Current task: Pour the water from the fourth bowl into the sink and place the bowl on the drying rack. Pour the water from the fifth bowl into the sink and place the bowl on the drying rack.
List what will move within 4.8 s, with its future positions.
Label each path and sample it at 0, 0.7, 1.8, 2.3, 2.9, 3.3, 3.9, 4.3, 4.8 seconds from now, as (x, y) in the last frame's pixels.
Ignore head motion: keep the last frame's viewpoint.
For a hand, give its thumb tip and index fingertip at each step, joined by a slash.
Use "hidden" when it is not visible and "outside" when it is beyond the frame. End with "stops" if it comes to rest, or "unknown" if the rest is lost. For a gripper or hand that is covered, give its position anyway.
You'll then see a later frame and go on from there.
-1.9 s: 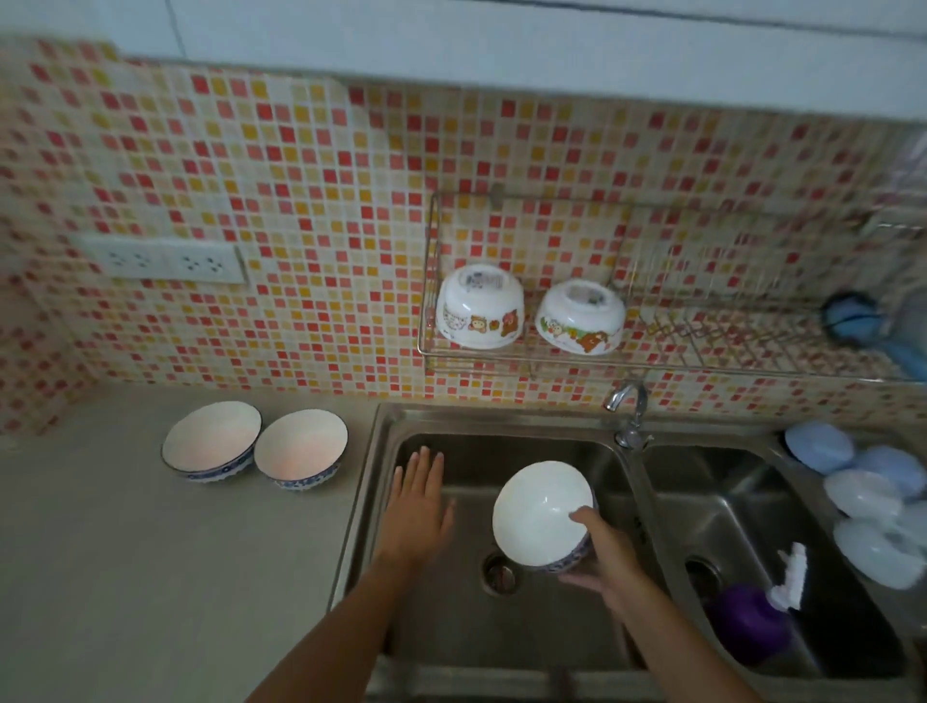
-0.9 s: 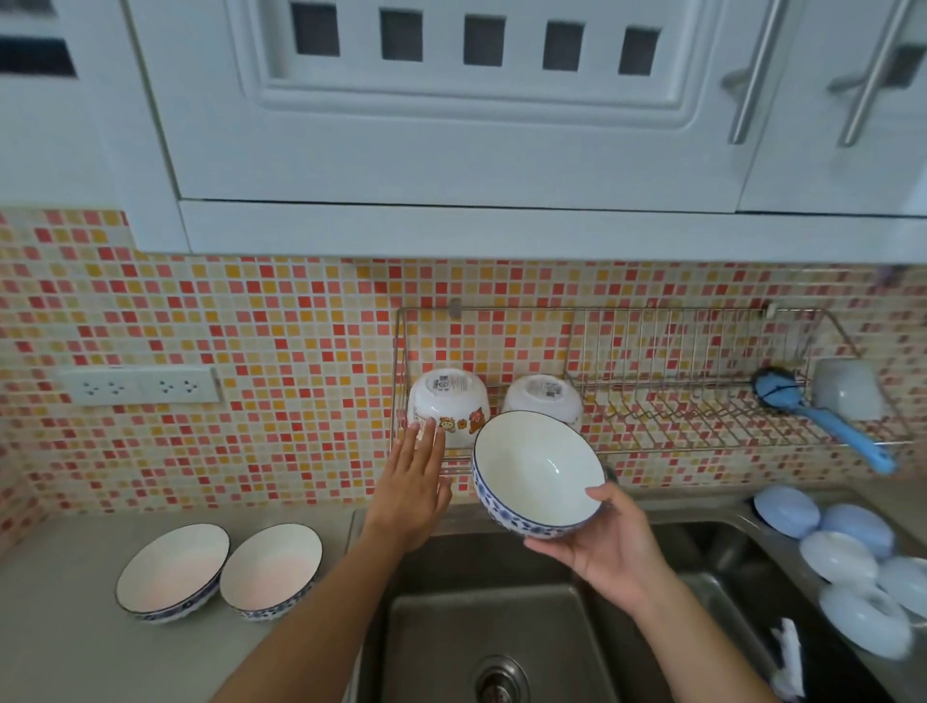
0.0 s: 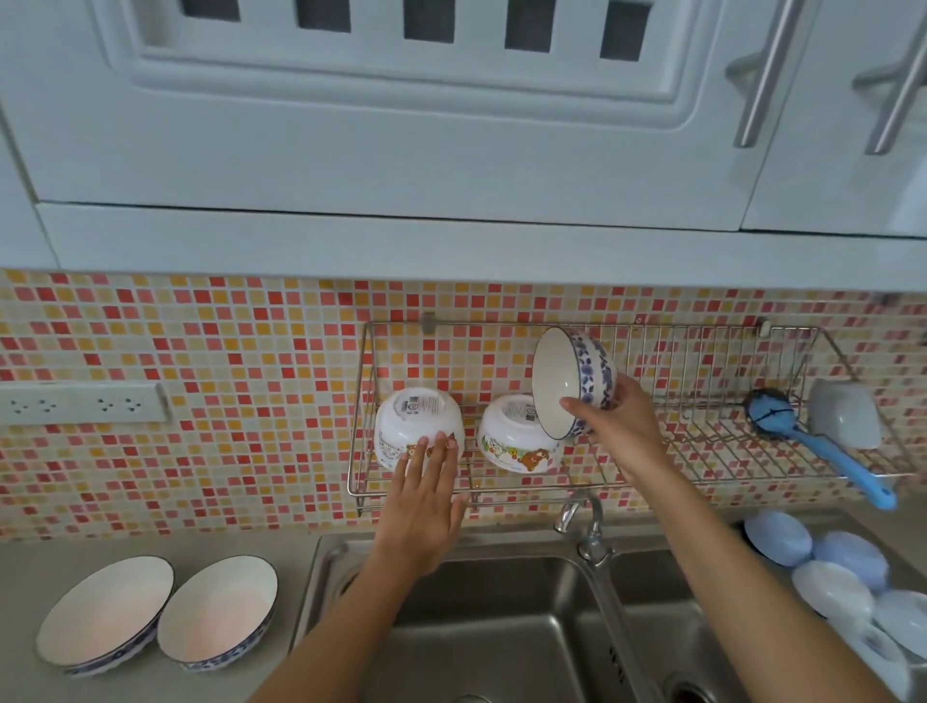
white bowl with blue floral bands: (574, 383) (522, 418) (515, 436) stops
white bowl with blue floral bands: (217, 612) (217, 612) (217, 612) (217, 612) (217, 612) (217, 612) (217, 612) (217, 612) (217, 643)
left hand: (464, 492)/(447, 452) (466, 490)/(450, 438) (502, 472)/(489, 426) (510, 461)/(497, 421) (465, 461)/(432, 419) (421, 533)/(392, 479) (172, 642)/(159, 602) (162, 661)/(177, 635) (167, 657)/(158, 619)
right hand: (561, 403)/(588, 380) (521, 457)/(537, 390) (528, 454)/(556, 420) (525, 459)/(554, 414) (518, 462)/(537, 416) (518, 466)/(532, 429) (254, 653)/(272, 601) (242, 628)/(285, 627) (242, 682)/(264, 651)

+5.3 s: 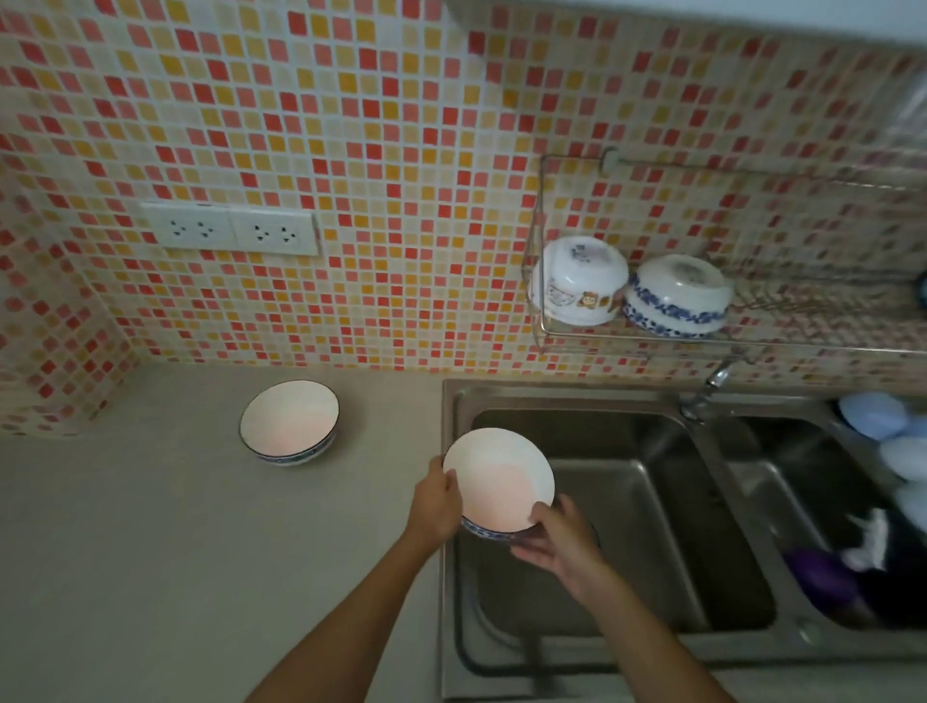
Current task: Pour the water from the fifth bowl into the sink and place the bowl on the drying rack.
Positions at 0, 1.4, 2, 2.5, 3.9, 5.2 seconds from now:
white bowl with blue floral bands: (498, 483) (660, 558) (661, 558) (651, 557) (649, 460) (613, 228)
left hand: (453, 468)/(451, 457) (565, 599)/(524, 563) (566, 598)/(521, 565) (568, 598)/(521, 565) (553, 423)/(526, 378) (585, 341)/(566, 292)
right hand: (527, 516)/(537, 496) (684, 588)/(683, 563) (676, 587)/(688, 556) (666, 590)/(679, 544) (703, 486)/(681, 472) (633, 271)/(669, 185)

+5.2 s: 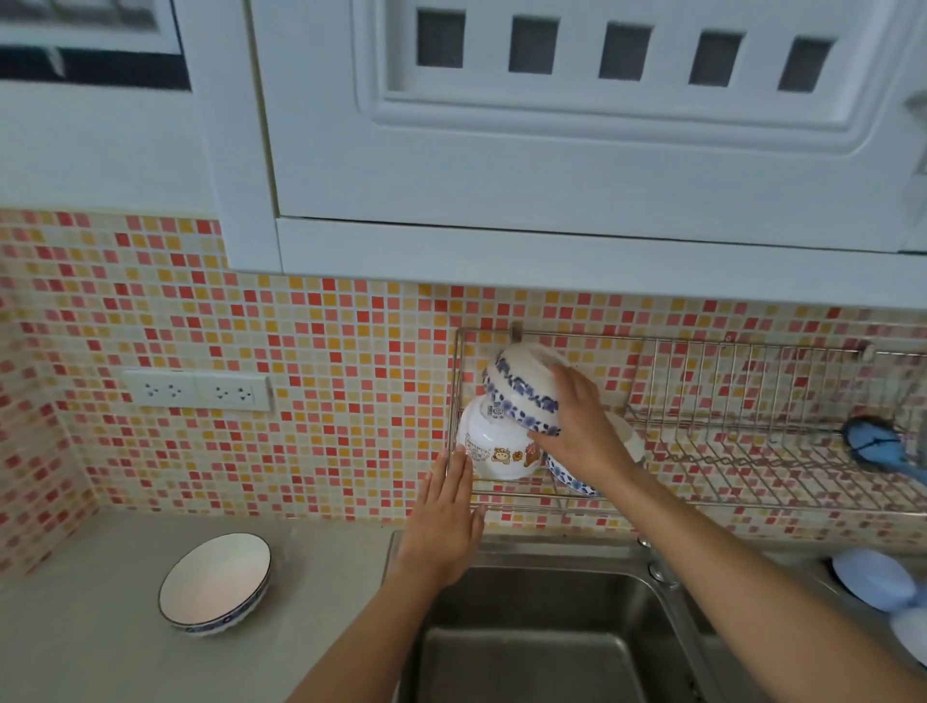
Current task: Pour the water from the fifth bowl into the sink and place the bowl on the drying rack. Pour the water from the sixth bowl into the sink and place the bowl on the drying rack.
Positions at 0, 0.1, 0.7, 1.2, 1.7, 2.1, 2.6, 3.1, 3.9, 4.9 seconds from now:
white bowl with blue floral bands: (529, 387) (519, 397) (499, 429) stops
white bowl with dark rim and blue patterned border: (216, 583) (216, 583) (216, 583) (216, 583) (216, 583) (216, 583) (216, 583) (216, 583) (224, 582) (465, 697)
left hand: (486, 500)/(470, 451) (487, 501)/(469, 451) (488, 498)/(468, 448) (495, 501)/(469, 449) (542, 458)/(516, 409) (546, 440)/(521, 408) (535, 465)/(509, 414) (258, 562)/(230, 530) (177, 609)/(157, 579) (413, 652)/(426, 650)
right hand: (527, 432)/(548, 358) (526, 444)/(537, 370) (517, 469)/(512, 402) (518, 478)/(507, 408) (574, 466)/(600, 418) (580, 461)/(596, 417) (579, 461)/(593, 419) (417, 558)/(427, 529) (243, 608)/(254, 586) outside

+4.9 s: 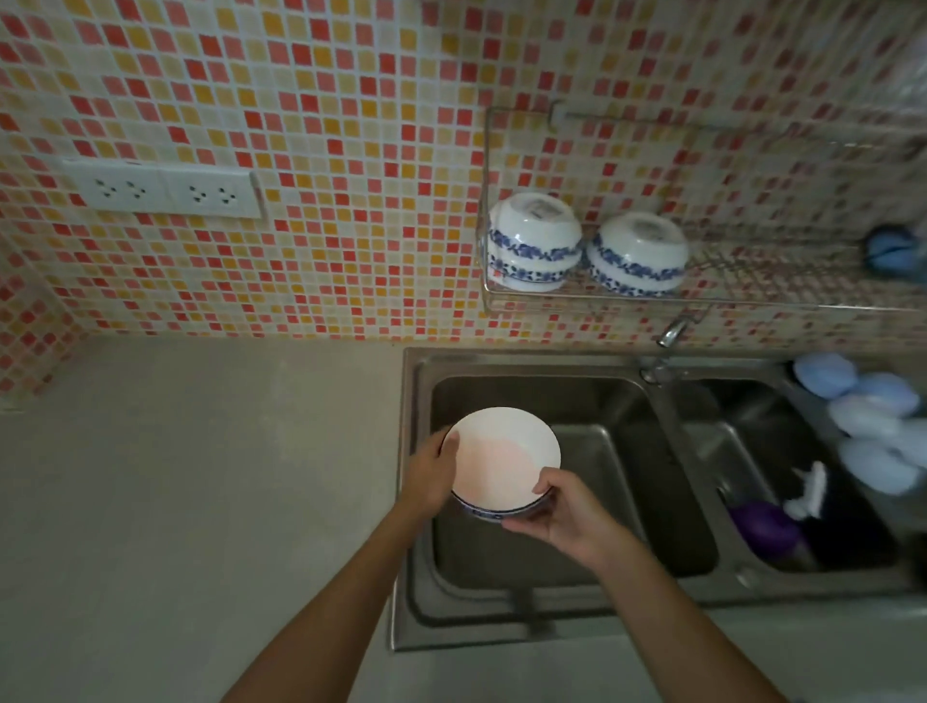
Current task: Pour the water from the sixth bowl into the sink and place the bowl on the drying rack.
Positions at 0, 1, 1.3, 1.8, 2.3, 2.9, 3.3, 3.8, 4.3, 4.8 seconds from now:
white bowl with dark rim and blue patterned border: (501, 462) (614, 515) (604, 514) (585, 510) (573, 502) (617, 412) (677, 314) (732, 259) (683, 188) (594, 184)
left hand: (455, 432)/(462, 432) (509, 568)/(476, 533) (509, 566)/(476, 531) (510, 566)/(474, 529) (511, 565)/(474, 527) (525, 358)/(500, 312) (594, 277)/(560, 225) (605, 288)/(552, 239) (597, 288)/(546, 238) (598, 286)/(540, 240)
right hand: (531, 491)/(517, 479) (622, 543)/(632, 520) (601, 543)/(623, 509) (585, 552)/(610, 500) (584, 547)/(602, 486) (661, 425)/(642, 420) (744, 328)/(705, 319) (804, 273)/(762, 265) (722, 199)/(714, 201) (598, 233)/(634, 146)

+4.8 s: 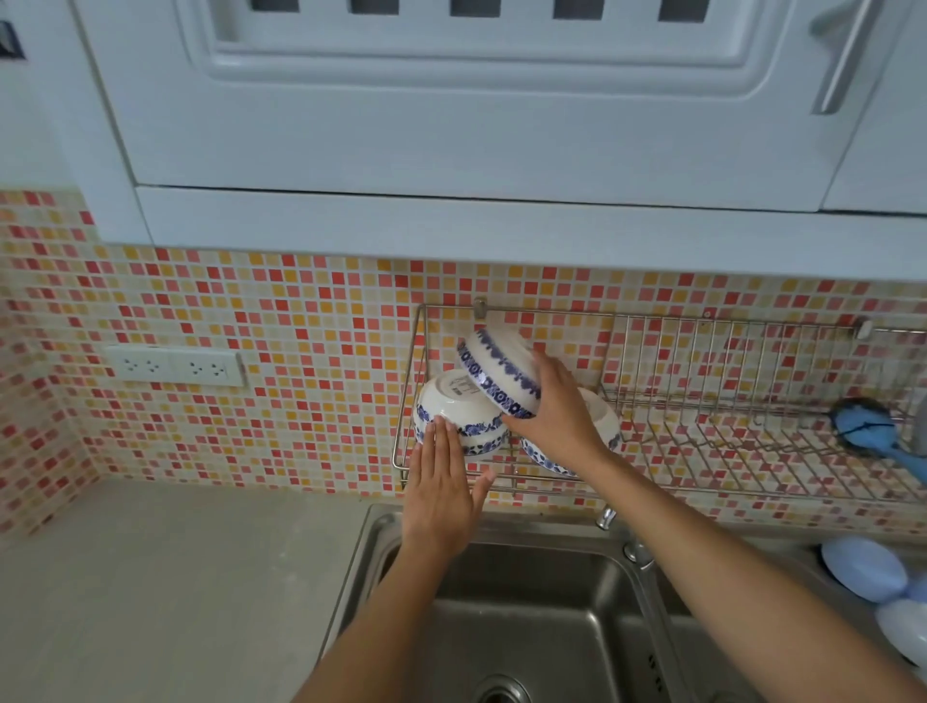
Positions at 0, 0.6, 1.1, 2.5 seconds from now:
white bowl with dark rim and blue patterned border: (503, 370) (464, 393) (464, 395) (477, 398)
left hand: (493, 469)/(447, 420) (491, 469)/(443, 428) (493, 470)/(449, 424) (496, 424)/(457, 374)
right hand: (499, 416)/(525, 341) (485, 435)/(479, 364) (488, 436)/(479, 364) (550, 442)/(571, 395)

